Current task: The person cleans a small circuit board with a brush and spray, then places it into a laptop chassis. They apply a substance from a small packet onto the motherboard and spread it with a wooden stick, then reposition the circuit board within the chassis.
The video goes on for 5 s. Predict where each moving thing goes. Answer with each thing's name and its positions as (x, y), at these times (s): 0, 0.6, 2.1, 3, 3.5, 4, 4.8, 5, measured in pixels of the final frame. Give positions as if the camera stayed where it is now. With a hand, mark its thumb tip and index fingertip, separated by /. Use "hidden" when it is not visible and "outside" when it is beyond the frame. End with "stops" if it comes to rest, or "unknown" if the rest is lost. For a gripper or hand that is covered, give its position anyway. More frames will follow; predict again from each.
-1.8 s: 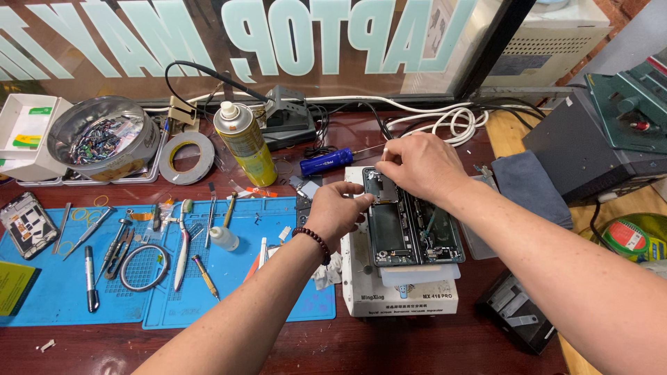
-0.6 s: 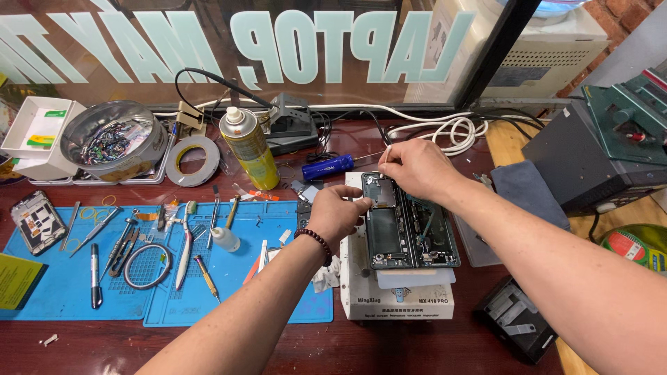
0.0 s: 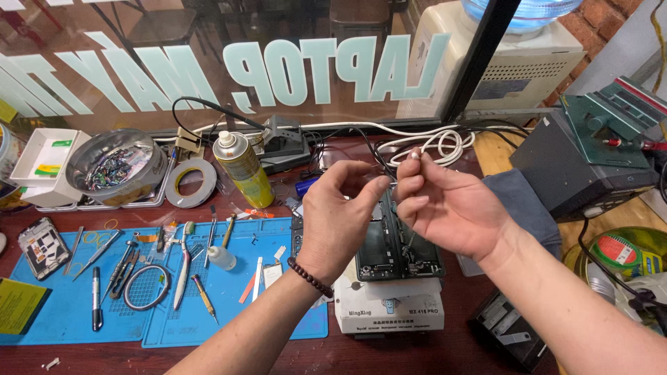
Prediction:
white cotton swab: (416, 155) (325, 214) (159, 269) stops
small green circuit board with cameras: (400, 213) (400, 213) (413, 202) (392, 188) (379, 197) (382, 200) (377, 201) (376, 200)
left hand: (384, 182)/(369, 173) (316, 233)/(313, 228) (345, 227)/(342, 236) (369, 231)/(370, 212) (365, 231)/(361, 210) (369, 231)/(368, 216) stops
right hand: (428, 156)/(416, 160) (322, 224)/(322, 232) (427, 231)/(434, 229) (414, 211)/(413, 209) (397, 216)/(401, 216) (404, 221)/(409, 212) (399, 226)/(402, 212) (400, 228)/(401, 212)

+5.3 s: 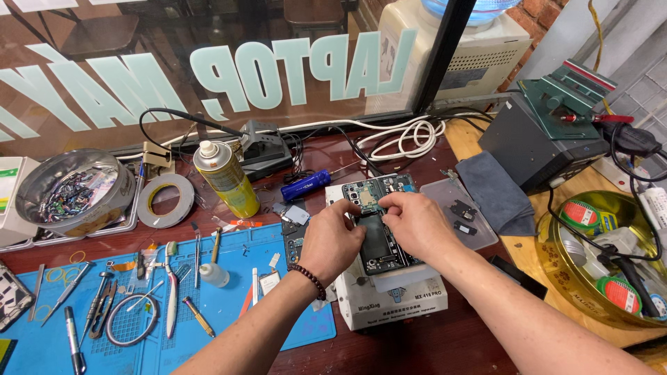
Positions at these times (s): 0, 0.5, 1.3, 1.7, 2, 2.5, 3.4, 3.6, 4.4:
left hand: (361, 229)/(356, 215) (359, 227)/(353, 213) (345, 196)/(341, 187) (349, 198)/(343, 189) (349, 197)/(346, 190) (347, 198)/(343, 191) (350, 199)/(344, 191) (349, 199)/(343, 195) (351, 210)/(351, 209)
right hand: (387, 218)/(382, 203) (385, 217)/(381, 205) (373, 204)/(369, 182) (372, 207)/(370, 184) (369, 206)/(371, 182) (375, 201)/(367, 195) stops

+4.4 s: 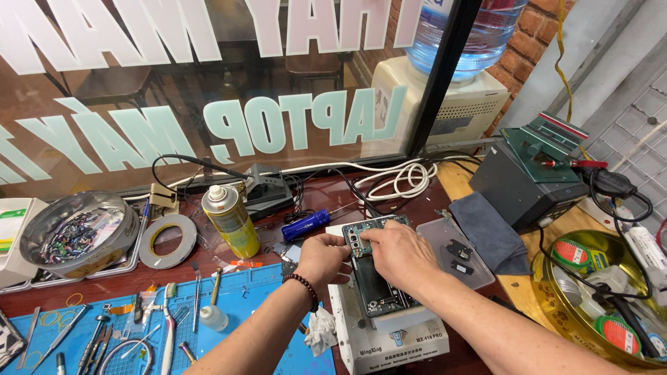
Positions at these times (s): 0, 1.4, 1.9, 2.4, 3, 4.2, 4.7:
left hand: (349, 249)/(350, 247) (356, 251)/(353, 248) (356, 253)/(354, 248) (354, 256)/(350, 249) (353, 254)/(353, 247) (361, 257)/(360, 248) (363, 256)/(361, 250)
right hand: (375, 242)/(365, 237) (379, 264)/(370, 253) (374, 263)/(371, 260) (376, 265)/(369, 258) (379, 267)/(370, 249) (382, 264)/(378, 258) (382, 263)/(378, 254)

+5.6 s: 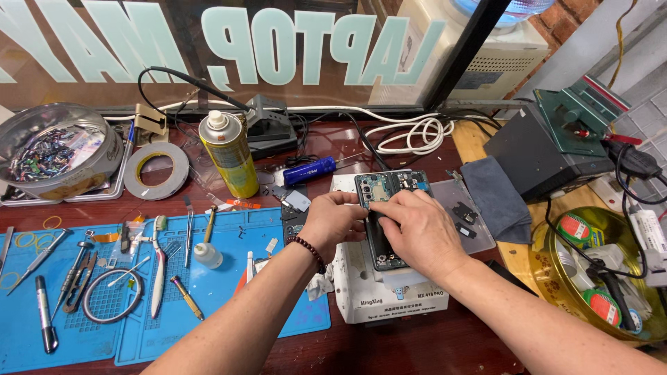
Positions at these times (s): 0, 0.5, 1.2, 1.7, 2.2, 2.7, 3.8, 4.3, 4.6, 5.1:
left hand: (365, 212)/(363, 202) (363, 211)/(362, 202) (364, 213)/(361, 202) (364, 213)/(361, 203) (365, 212)/(361, 201) (364, 207)/(360, 204) (364, 207)/(360, 203) (363, 210)/(361, 205) (363, 210)/(362, 203) (353, 189)/(354, 190)
right hand: (383, 221)/(374, 208) (382, 219)/(374, 207) (379, 222)/(372, 209) (380, 222)/(372, 209) (379, 222)/(371, 208) (401, 208)/(397, 197) (388, 217)/(372, 205) (382, 221)/(370, 207) (381, 221)/(369, 207) (391, 211)/(386, 197)

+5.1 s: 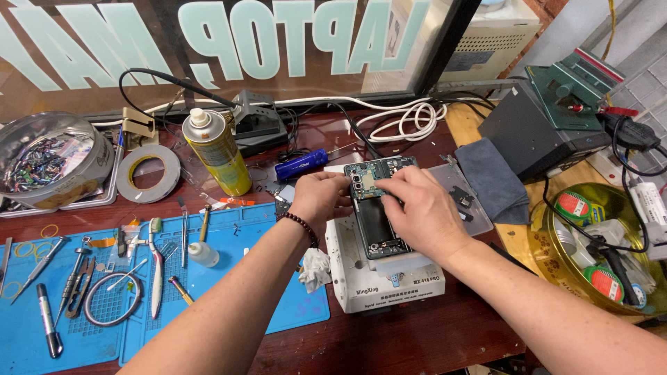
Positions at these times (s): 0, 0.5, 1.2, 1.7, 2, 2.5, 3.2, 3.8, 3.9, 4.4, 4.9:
opened dark foldable device chassis: (389, 208) (388, 210) (384, 211) (383, 212) (389, 212) (390, 218) (384, 222) (385, 222) (387, 220) (393, 216) (395, 214)
right hand: (386, 200)/(380, 185) (381, 192)/(367, 180) (382, 192)/(365, 181) (377, 189)/(365, 183) (372, 177)/(369, 159) (363, 177)/(365, 166) (359, 180)/(363, 167) (359, 184)/(364, 164) (360, 184)/(363, 163) (368, 184)/(367, 166) (371, 182)/(371, 168)

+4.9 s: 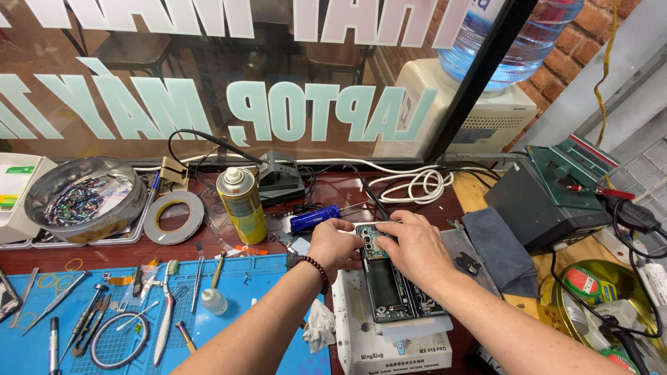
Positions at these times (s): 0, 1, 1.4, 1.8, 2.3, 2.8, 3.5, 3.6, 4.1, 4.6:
left hand: (362, 242)/(354, 229) (364, 243)/(358, 227) (358, 239)/(358, 225) (350, 232)/(354, 226) (352, 235)/(352, 230) (353, 236)/(351, 230) (349, 244)/(355, 232) (353, 245)/(360, 232) (361, 228)/(369, 222) (358, 232)/(362, 234)
right hand: (380, 241)/(380, 227) (381, 241)/(380, 224) (379, 240)/(379, 224) (376, 241)/(375, 225) (374, 245)/(373, 230) (375, 247)/(373, 228) (376, 245)/(384, 220) stops

